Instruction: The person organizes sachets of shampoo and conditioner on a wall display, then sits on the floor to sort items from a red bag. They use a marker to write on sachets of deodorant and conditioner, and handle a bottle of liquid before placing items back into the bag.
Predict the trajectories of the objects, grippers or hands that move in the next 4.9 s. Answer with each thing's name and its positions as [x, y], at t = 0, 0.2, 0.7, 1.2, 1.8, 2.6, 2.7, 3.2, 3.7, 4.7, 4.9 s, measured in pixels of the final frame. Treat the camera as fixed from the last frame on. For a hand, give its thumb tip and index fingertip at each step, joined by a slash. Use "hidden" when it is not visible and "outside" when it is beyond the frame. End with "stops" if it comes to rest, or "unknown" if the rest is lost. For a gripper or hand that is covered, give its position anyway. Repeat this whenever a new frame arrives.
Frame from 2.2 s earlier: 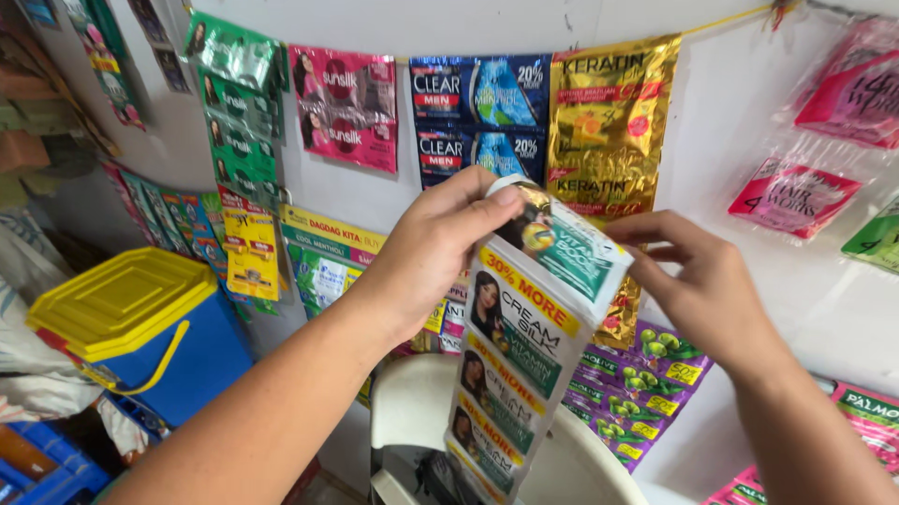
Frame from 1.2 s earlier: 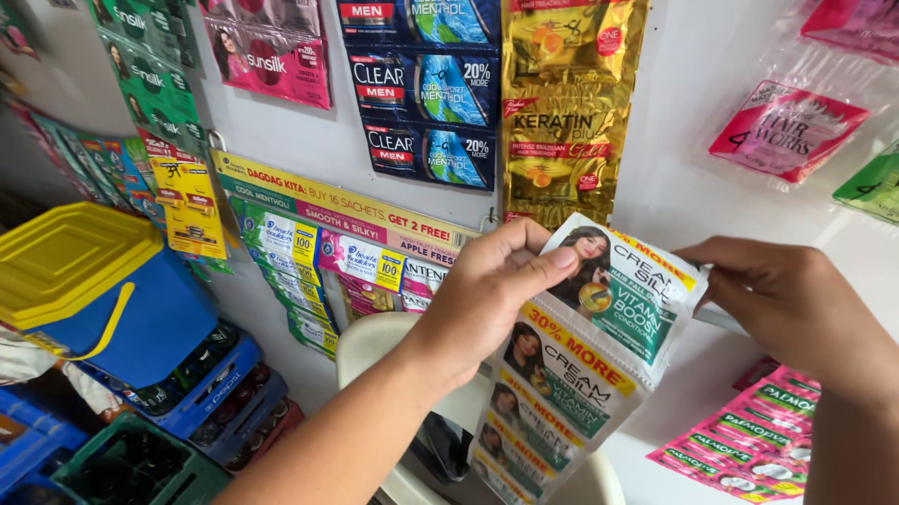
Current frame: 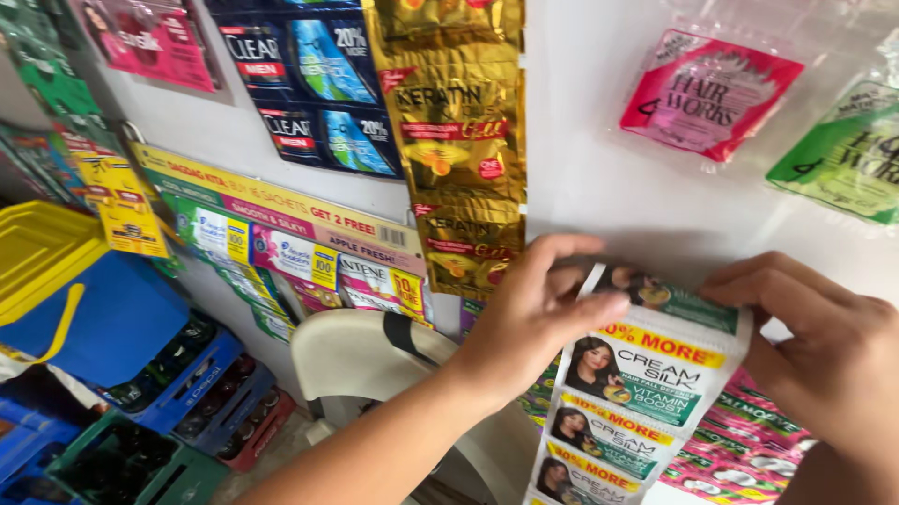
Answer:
Cream Silk conditioner sachet strip: [639, 386] [647, 385] [613, 332] [632, 360] [641, 359] [708, 323] [708, 323] [708, 323] hidden hidden hidden
left hand: [614, 304]/[604, 260] [601, 367]/[590, 332] [586, 295]/[584, 303] [618, 302]/[615, 268] [643, 316]/[630, 300] [475, 309]/[485, 282] [432, 297]/[438, 263] [69, 370]/[46, 319] outside outside outside
right hand: [735, 315]/[715, 286] [743, 294]/[725, 269] [723, 322]/[708, 273] [744, 313]/[723, 288] [700, 343]/[698, 302] [524, 333]/[553, 237] [493, 318]/[515, 228] [208, 361]/[142, 267] outside outside outside

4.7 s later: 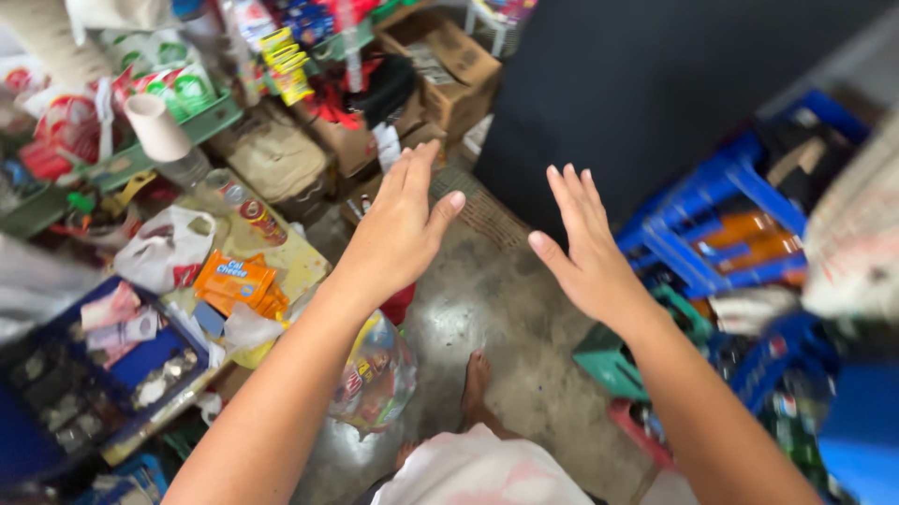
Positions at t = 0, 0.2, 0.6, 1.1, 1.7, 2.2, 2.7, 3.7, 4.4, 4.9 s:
white and pink Rexona sachet strip: hidden hidden hidden hidden hidden hidden [339, 235] [378, 166] [381, 153] [379, 152]
black and white marker: hidden hidden [300, 161] [300, 161] [300, 161] [300, 161] [300, 161] [300, 161] [300, 161] [281, 118]
left hand: [460, 196]/[431, 141] [423, 215]/[394, 177] [374, 292]/[355, 281] [354, 281]/[339, 275] [346, 271]/[336, 264] [355, 254]/[324, 250] [340, 222]/[321, 229] [373, 214]/[357, 180] [314, 190]/[312, 194] [318, 193]/[310, 197]
right hand: [533, 236]/[555, 172] [486, 249]/[494, 190] [434, 279]/[419, 231] [389, 268]/[377, 229] [374, 241]/[367, 211] [374, 232]/[370, 205] [368, 224]/[369, 200] [388, 144]/[374, 142] [380, 140]/[367, 146] [377, 141]/[366, 149]

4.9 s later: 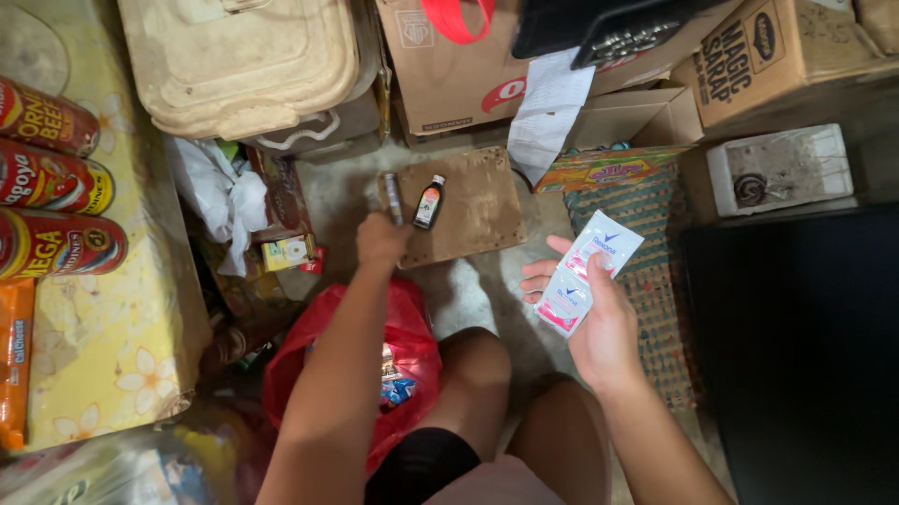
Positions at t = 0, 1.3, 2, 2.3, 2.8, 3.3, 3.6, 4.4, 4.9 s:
white and pink Rexona sachet strip: [587, 274] outside outside outside outside outside outside outside outside
black and white marker: [393, 201] outside [616, 503] [590, 494] outside outside outside outside outside
left hand: [408, 228]/[392, 226] [655, 446]/[616, 440] outside outside outside outside outside outside outside
right hand: [601, 254]/[553, 241] outside outside/[679, 491] outside outside outside outside outside outside

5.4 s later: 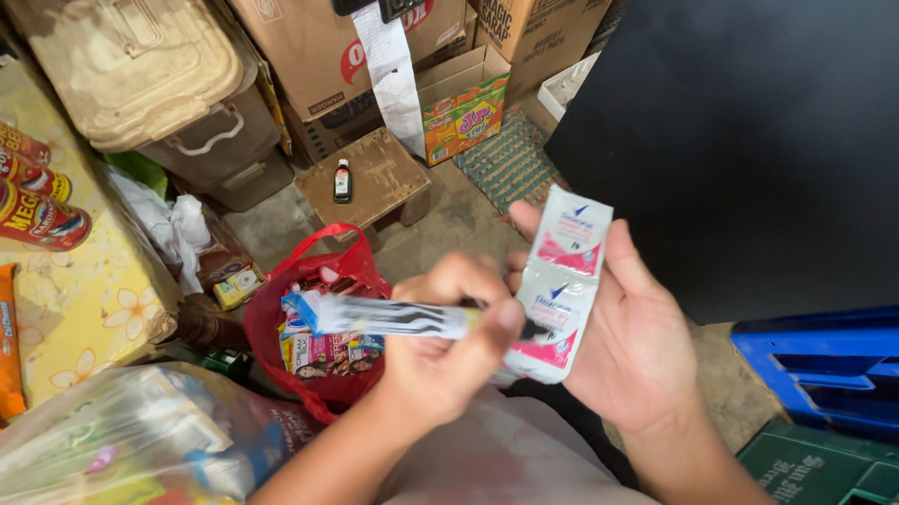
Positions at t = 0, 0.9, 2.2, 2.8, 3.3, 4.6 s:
white and pink Rexona sachet strip: [559, 285] [549, 280] [561, 311] [558, 312] [572, 287] [552, 301]
black and white marker: [419, 318] [442, 316] [460, 373] [462, 379] [466, 335] [454, 346]
left hand: [522, 305]/[504, 314] [511, 282]/[484, 249] [546, 316]/[530, 312] [550, 321]/[535, 317] [543, 336]/[520, 249] [544, 290]/[513, 261]
right hand: [619, 221]/[521, 212] [661, 203]/[529, 188] [600, 219]/[474, 240] [599, 222]/[473, 242] [636, 192]/[536, 182] [624, 202]/[493, 210]

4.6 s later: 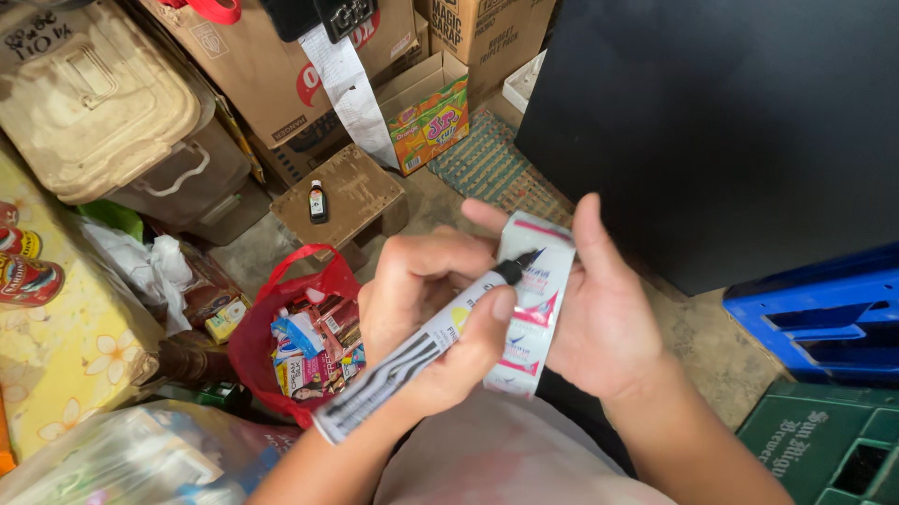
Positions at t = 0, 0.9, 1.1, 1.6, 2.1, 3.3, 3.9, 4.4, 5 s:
white and pink Rexona sachet strip: [531, 302] [540, 330] [539, 330] [553, 298] [564, 286] [533, 325] [534, 328] [521, 323] [551, 270]
black and white marker: [421, 351] [426, 355] [429, 358] [434, 336] [447, 327] [431, 316] [441, 335] [407, 308] [442, 267]
left hand: [507, 292]/[476, 266] [521, 293]/[492, 300] [523, 294]/[492, 302] [513, 319]/[485, 246] [518, 301]/[483, 265] [519, 280]/[495, 297] [525, 286]/[499, 300] [495, 272]/[470, 291] [494, 262]/[492, 276]
right hand: [595, 199]/[470, 215] [582, 222]/[462, 241] [578, 220]/[455, 238] [642, 189]/[514, 185] [692, 166]/[564, 143] [545, 226]/[451, 241] [543, 223]/[446, 238] [558, 215]/[462, 226] [605, 187]/[522, 185]

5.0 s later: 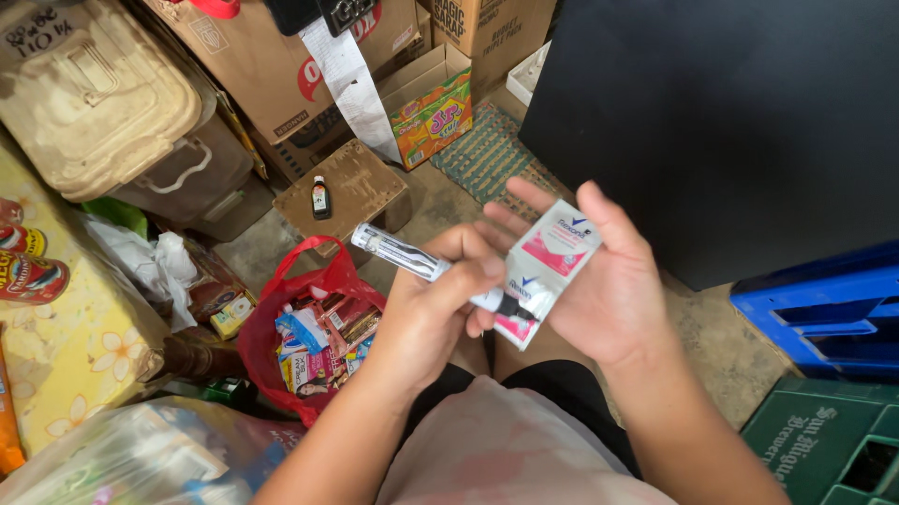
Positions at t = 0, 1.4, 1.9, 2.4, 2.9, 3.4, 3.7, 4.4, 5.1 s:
white and pink Rexona sachet strip: [545, 269] [534, 286] [532, 287] [558, 312] [527, 342] [449, 340] [346, 369] [287, 365] [331, 328]
black and white marker: [435, 271] [420, 332] [419, 336] [333, 282] [407, 303] [296, 319] [145, 382] outside outside
left hand: [488, 264]/[487, 278] [512, 290]/[491, 301] [510, 288]/[492, 302] [413, 241]/[403, 253] [480, 282]/[475, 306] [391, 293]/[432, 266] [288, 317]/[327, 287] [96, 386]/[35, 344] [154, 351]/[140, 345]
right hand: [596, 184]/[513, 185] [519, 247]/[450, 220] [515, 247]/[448, 225] [570, 275]/[553, 354] [524, 354]/[493, 390] [446, 319]/[419, 366] [336, 319]/[323, 397] [264, 334]/[238, 367] [308, 326]/[293, 303]

